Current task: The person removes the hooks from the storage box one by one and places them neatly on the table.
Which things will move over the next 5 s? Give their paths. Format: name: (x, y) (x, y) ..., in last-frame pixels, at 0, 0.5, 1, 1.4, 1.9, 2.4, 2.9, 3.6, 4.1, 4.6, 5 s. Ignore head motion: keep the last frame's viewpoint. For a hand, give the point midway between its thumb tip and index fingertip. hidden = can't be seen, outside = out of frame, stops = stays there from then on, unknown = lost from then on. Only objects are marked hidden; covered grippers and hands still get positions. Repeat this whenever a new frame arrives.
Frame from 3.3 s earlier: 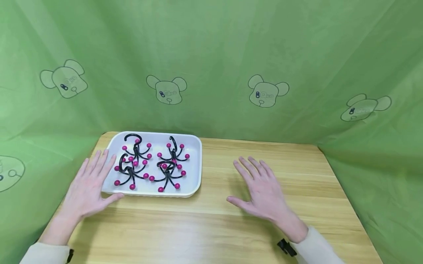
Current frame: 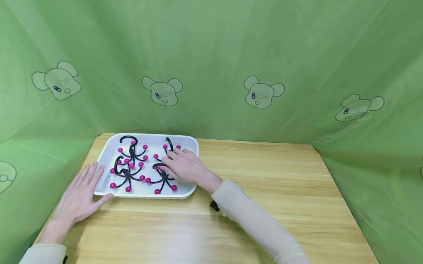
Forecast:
black hook hanger with pink balls: (164, 176) (165, 176) (166, 175) (167, 175) (172, 174) (185, 171) (199, 167) (214, 162) stops
right hand: (175, 165) (175, 165) (175, 163) (176, 161) (181, 160) (195, 158) (212, 151) (227, 147) (230, 148) stops

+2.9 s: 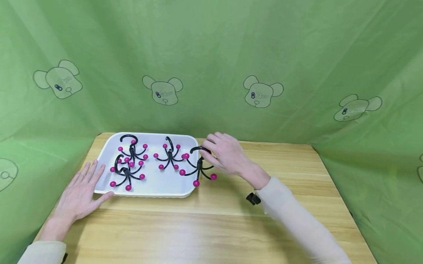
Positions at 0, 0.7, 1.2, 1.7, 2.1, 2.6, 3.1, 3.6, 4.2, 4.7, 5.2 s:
black hook hanger with pink balls: (199, 165) (213, 160) (217, 160) stops
right hand: (212, 150) (226, 146) (230, 147) (230, 147) (229, 148) (230, 149) (230, 149) (225, 146) (209, 143) (193, 142) (183, 140)

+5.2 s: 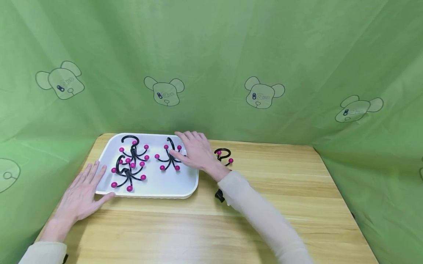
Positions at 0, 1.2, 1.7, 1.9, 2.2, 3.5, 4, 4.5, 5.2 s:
black hook hanger with pink balls: (171, 155) (171, 155) (171, 155) (171, 155) (171, 155) (171, 153) (177, 153) (184, 155) (210, 161)
right hand: (184, 141) (180, 141) (180, 142) (181, 142) (181, 141) (180, 138) (186, 137) (195, 138) (224, 142)

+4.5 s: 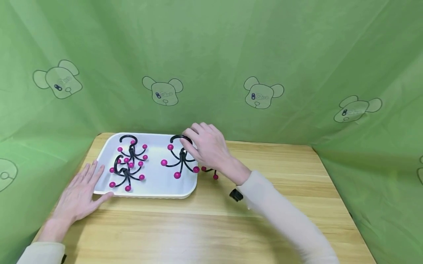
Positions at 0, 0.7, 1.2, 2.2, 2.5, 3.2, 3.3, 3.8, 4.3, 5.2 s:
black hook hanger with pink balls: (183, 155) (209, 162) (233, 168) (251, 170) (253, 170) (252, 168) stops
right hand: (193, 138) (223, 142) (248, 149) (268, 157) (269, 157) (268, 156) (267, 155) (268, 153) (269, 153) (251, 149)

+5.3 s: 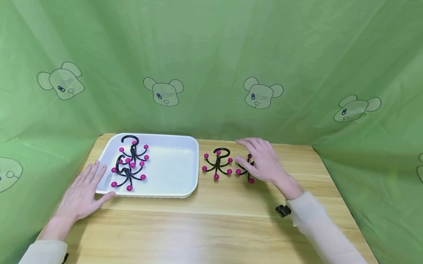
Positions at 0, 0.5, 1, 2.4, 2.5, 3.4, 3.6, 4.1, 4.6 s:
right hand: (246, 149) (222, 150) (193, 153) (140, 163) (138, 163) (129, 162) (129, 162) (132, 163) (133, 162)

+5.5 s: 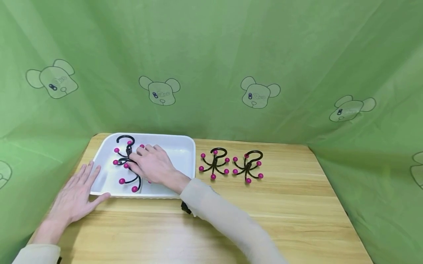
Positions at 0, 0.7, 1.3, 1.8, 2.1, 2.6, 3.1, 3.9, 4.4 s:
black hook hanger with pink balls: (137, 171) (144, 170) (155, 172) (171, 174) (184, 175) (201, 185) (212, 191) (215, 198) (214, 199)
right hand: (142, 161) (150, 160) (165, 162) (182, 162) (196, 165) (215, 174) (226, 181) (229, 189) (229, 189)

